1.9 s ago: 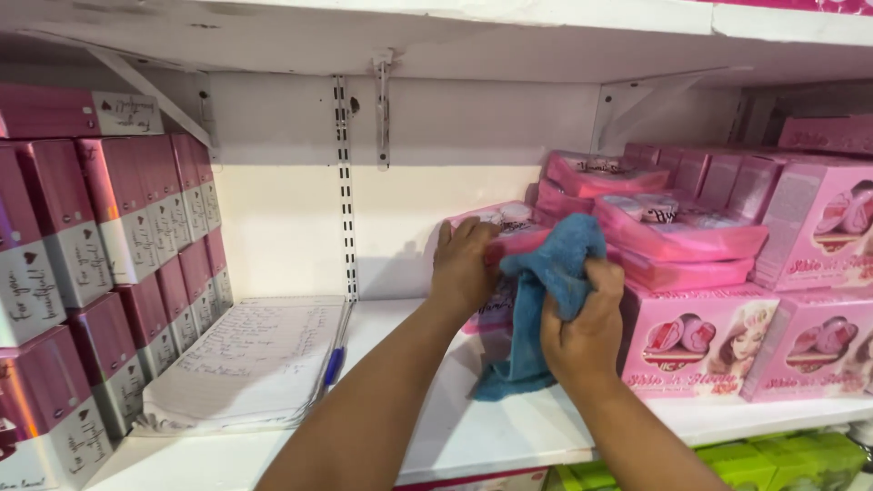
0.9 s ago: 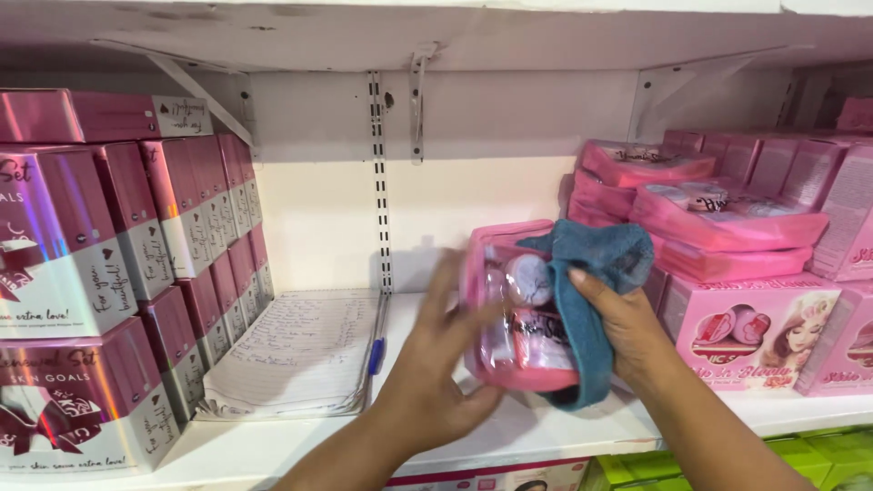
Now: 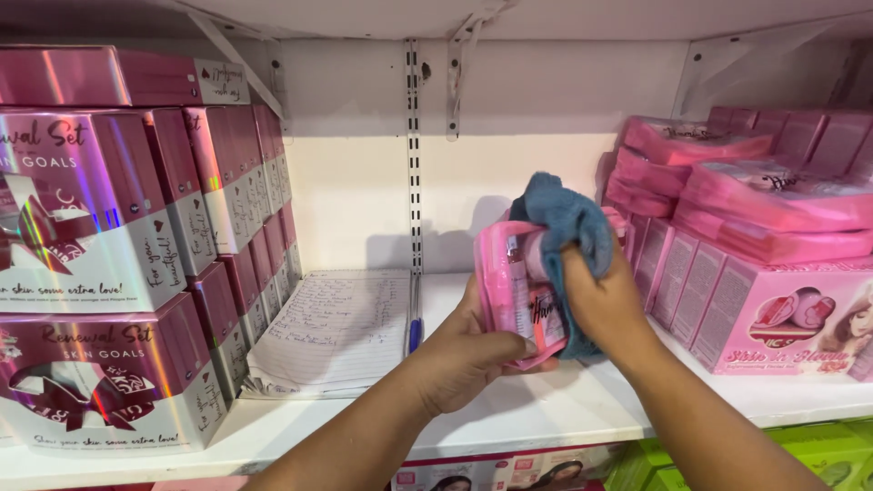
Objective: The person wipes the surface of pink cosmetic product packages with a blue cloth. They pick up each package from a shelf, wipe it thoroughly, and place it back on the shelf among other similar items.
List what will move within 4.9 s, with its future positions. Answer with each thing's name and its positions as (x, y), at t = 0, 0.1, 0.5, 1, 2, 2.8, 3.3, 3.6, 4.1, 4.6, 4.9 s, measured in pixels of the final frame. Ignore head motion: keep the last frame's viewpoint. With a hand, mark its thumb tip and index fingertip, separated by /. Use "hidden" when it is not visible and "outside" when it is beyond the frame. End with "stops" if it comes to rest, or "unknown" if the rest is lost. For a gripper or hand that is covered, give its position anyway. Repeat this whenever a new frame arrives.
blue cloth: (567, 232) (567, 241) (577, 254) (571, 264) (590, 295) (563, 292) (613, 298) (615, 265) (599, 308) (611, 302) (560, 343)
pink clear cosmetic pouch: (524, 296) (519, 299) (514, 317) (511, 326) (510, 281) (503, 333) (513, 312) (533, 341) (564, 410) (506, 287) (497, 290)
left hand: (528, 347)/(519, 255) (518, 351)/(511, 256) (516, 336)/(529, 295) (511, 350)/(518, 318) (502, 292)/(468, 257) (523, 366)/(531, 288) (470, 264)/(493, 266) (479, 271)/(519, 291) (518, 313)/(533, 319) (441, 258)/(464, 249) (459, 290)/(460, 296)
right hand: (561, 243)/(551, 213) (572, 258)/(568, 218) (579, 237)/(582, 206) (567, 259)/(569, 230) (541, 325)/(566, 259) (560, 249)/(559, 219) (596, 271)/(606, 243) (623, 235)/(595, 238) (593, 320)/(560, 271) (640, 263)/(599, 251) (555, 345)/(570, 291)

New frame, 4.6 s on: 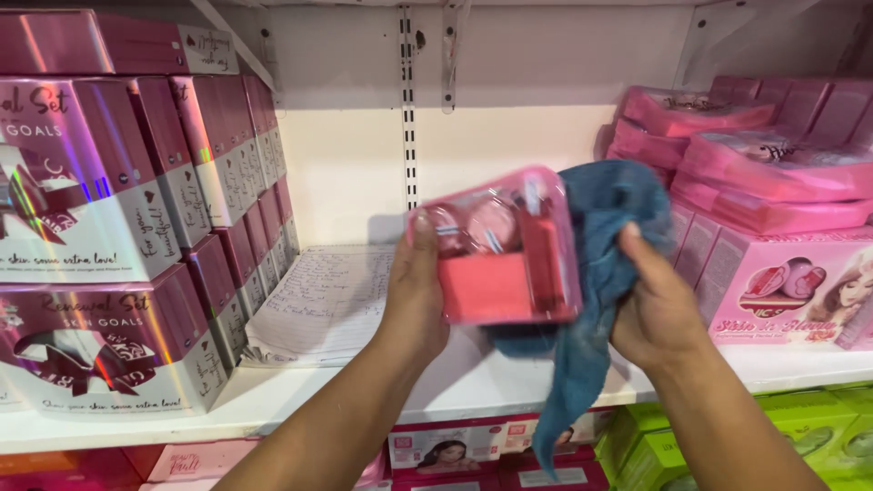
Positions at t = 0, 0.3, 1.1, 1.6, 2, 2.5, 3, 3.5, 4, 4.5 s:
blue cloth: (600, 266) (548, 306) (605, 265) (541, 334) (556, 331) stops
pink clear cosmetic pouch: (494, 250) (485, 253) (514, 273) (379, 330) (267, 452) outside (306, 426) (311, 419) (310, 418) hidden
left hand: (429, 222)/(453, 214) (448, 256)/(450, 263) (522, 325)/(458, 279) (341, 371)/(302, 286) (177, 470)/(146, 392) outside/(171, 478) (277, 401)/(262, 382) (316, 446)/(270, 383) (315, 450)/(273, 396) outside/(314, 467)
right hand: (630, 226)/(590, 215) (544, 309)/(560, 256) (626, 244)/(625, 225) (509, 325)/(534, 292) outside/(390, 465) outside (326, 477)/(334, 439) (341, 446)/(345, 429) (344, 458)/(349, 440) (443, 439)/(449, 428)

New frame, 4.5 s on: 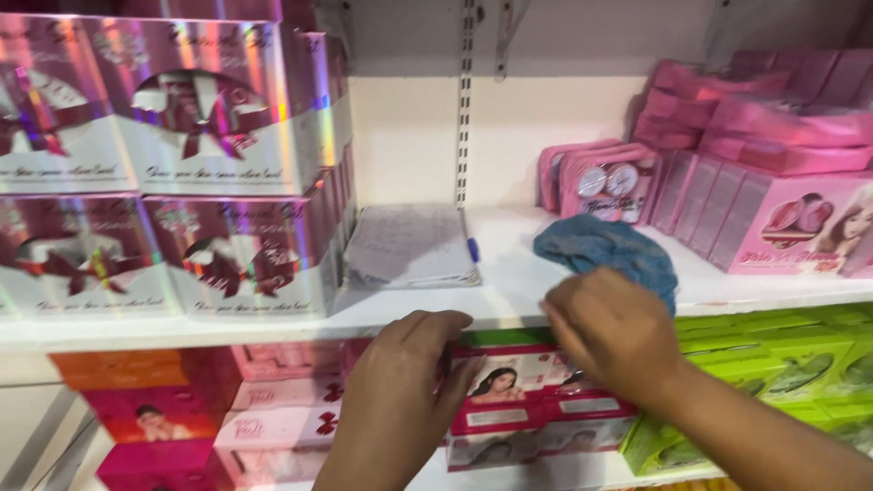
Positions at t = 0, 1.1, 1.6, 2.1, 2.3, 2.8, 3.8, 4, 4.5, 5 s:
blue cloth: (611, 252) (656, 245) (716, 197) (639, 243) (622, 209) (674, 232) (616, 247) (612, 257) (610, 249) (644, 265)
pink clear cosmetic pouch: (608, 185) (602, 180) (614, 201) (597, 250) (607, 248) (625, 249) (556, 239) (554, 247) (557, 234) (592, 211)
left hand: (475, 361)/(458, 325) (598, 191)/(554, 161) (613, 181)/(586, 165) (585, 197)/(598, 200) (576, 188)/(598, 195) (616, 214)/(609, 208) (577, 225)/(566, 206) (564, 219)/(569, 213) (572, 211)/(579, 204) (563, 213)/(566, 204)
right hand: (545, 312)/(554, 300) (652, 250)/(665, 209) (706, 205)/(757, 176) (621, 205)/(625, 159) (616, 237)/(609, 193) (673, 191)/(661, 173) (625, 258)/(608, 199) (605, 238)/(572, 185) (593, 221)/(577, 177) (658, 209)/(631, 208)

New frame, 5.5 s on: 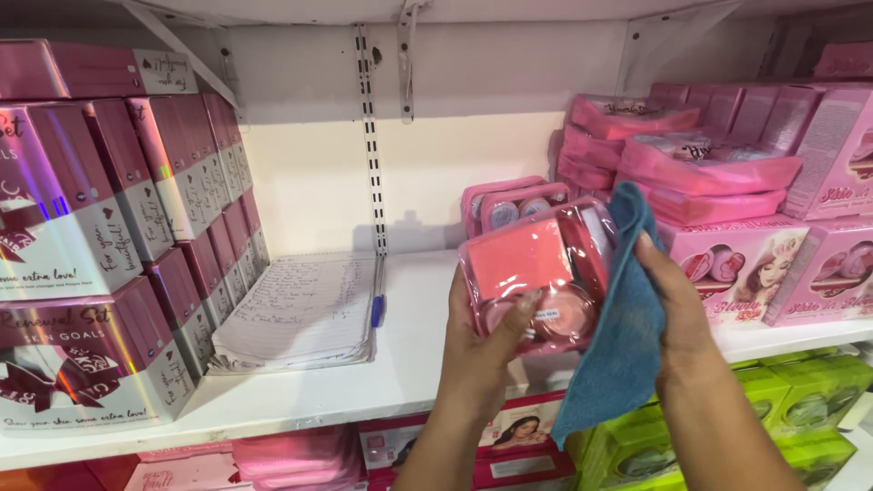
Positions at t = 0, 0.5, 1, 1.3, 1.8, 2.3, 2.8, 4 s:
blue cloth: (621, 321) (564, 358) (588, 361) (594, 307) (565, 313) (526, 319) stops
pink clear cosmetic pouch: (539, 280) (497, 261) (514, 269) (491, 254) (405, 294) (304, 392) outside (261, 433)
left hand: (529, 301)/(487, 247) (466, 273)/(441, 249) (482, 276)/(442, 245) (471, 279)/(407, 246) (391, 307)/(329, 268) (244, 386)/(223, 353) outside (236, 430)/(220, 408)
right hand: (631, 242)/(597, 226) (614, 308)/(582, 287) (594, 260)/(555, 256) (593, 271)/(589, 248) (518, 281)/(517, 247) (370, 489)/(356, 380) outside (300, 451)/(317, 416)

